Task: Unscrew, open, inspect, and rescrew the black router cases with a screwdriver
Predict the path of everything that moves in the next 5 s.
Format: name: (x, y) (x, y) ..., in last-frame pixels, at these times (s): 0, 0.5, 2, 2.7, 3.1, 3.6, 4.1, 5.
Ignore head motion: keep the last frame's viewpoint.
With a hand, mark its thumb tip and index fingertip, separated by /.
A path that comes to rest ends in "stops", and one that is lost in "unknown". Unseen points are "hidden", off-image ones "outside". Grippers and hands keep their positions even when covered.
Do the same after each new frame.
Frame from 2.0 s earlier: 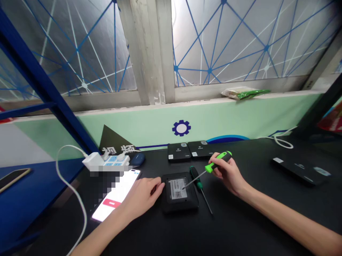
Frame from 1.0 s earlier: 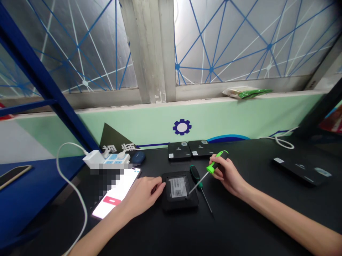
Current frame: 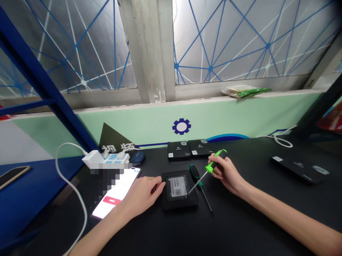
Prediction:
lime green and black screwdriver: (209, 169) (210, 167) (188, 156) (185, 153) (180, 157) (181, 154) (184, 153) (185, 153)
left hand: (164, 183)/(155, 194) (169, 191)/(157, 193) (173, 195)/(172, 170) (174, 192)/(172, 169) (173, 192)/(171, 169) (170, 188)/(170, 169) stops
right hand: (209, 157)/(212, 163) (210, 156)/(213, 163) (180, 147)/(192, 154) (177, 156)/(177, 154) (181, 164)/(179, 169) (182, 163)/(179, 163) (183, 162)/(182, 167) (184, 160)/(181, 165)

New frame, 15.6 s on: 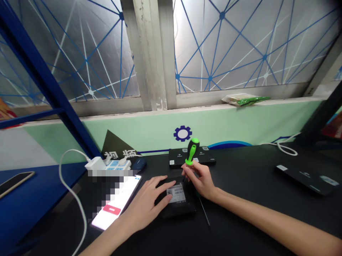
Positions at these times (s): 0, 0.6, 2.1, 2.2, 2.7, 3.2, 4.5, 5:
lime green and black screwdriver: (189, 162) (192, 161) (187, 164) (186, 164) (184, 163) (186, 165) stops
black router case with label: (177, 196) (170, 199) (175, 198) stops
left hand: (170, 197)/(175, 182) (162, 186)/(161, 188) (169, 192)/(171, 179) stops

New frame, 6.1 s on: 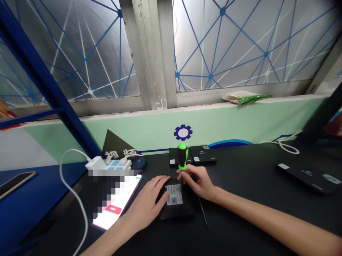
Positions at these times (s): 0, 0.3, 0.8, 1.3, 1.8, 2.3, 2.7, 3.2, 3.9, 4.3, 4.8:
right hand: (182, 174)/(178, 175) (181, 174)/(182, 177) (180, 174)/(181, 176) (181, 174)/(180, 177) (182, 175)/(178, 177) (181, 174)/(179, 175) (182, 175)/(176, 175) (181, 174)/(180, 175) (179, 175)/(182, 177) (182, 174)/(180, 175) (183, 172)/(183, 167)

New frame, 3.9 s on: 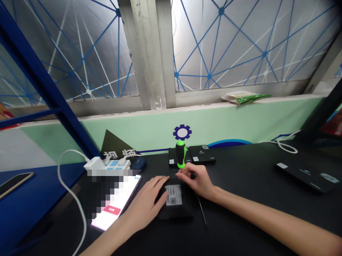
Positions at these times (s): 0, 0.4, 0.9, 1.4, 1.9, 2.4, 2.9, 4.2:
lime green and black screwdriver: (181, 165) (180, 164) (184, 161) (188, 157) (185, 159) (184, 164) stops
black router case with label: (174, 198) (174, 197) (174, 197) (170, 190) (172, 191) stops
right hand: (178, 176)/(181, 177) (181, 174)/(179, 175) (182, 172)/(182, 167) (184, 168)/(185, 164) (183, 170)/(184, 166) (182, 172)/(181, 170) (183, 170)/(181, 172) (183, 171)/(181, 174)

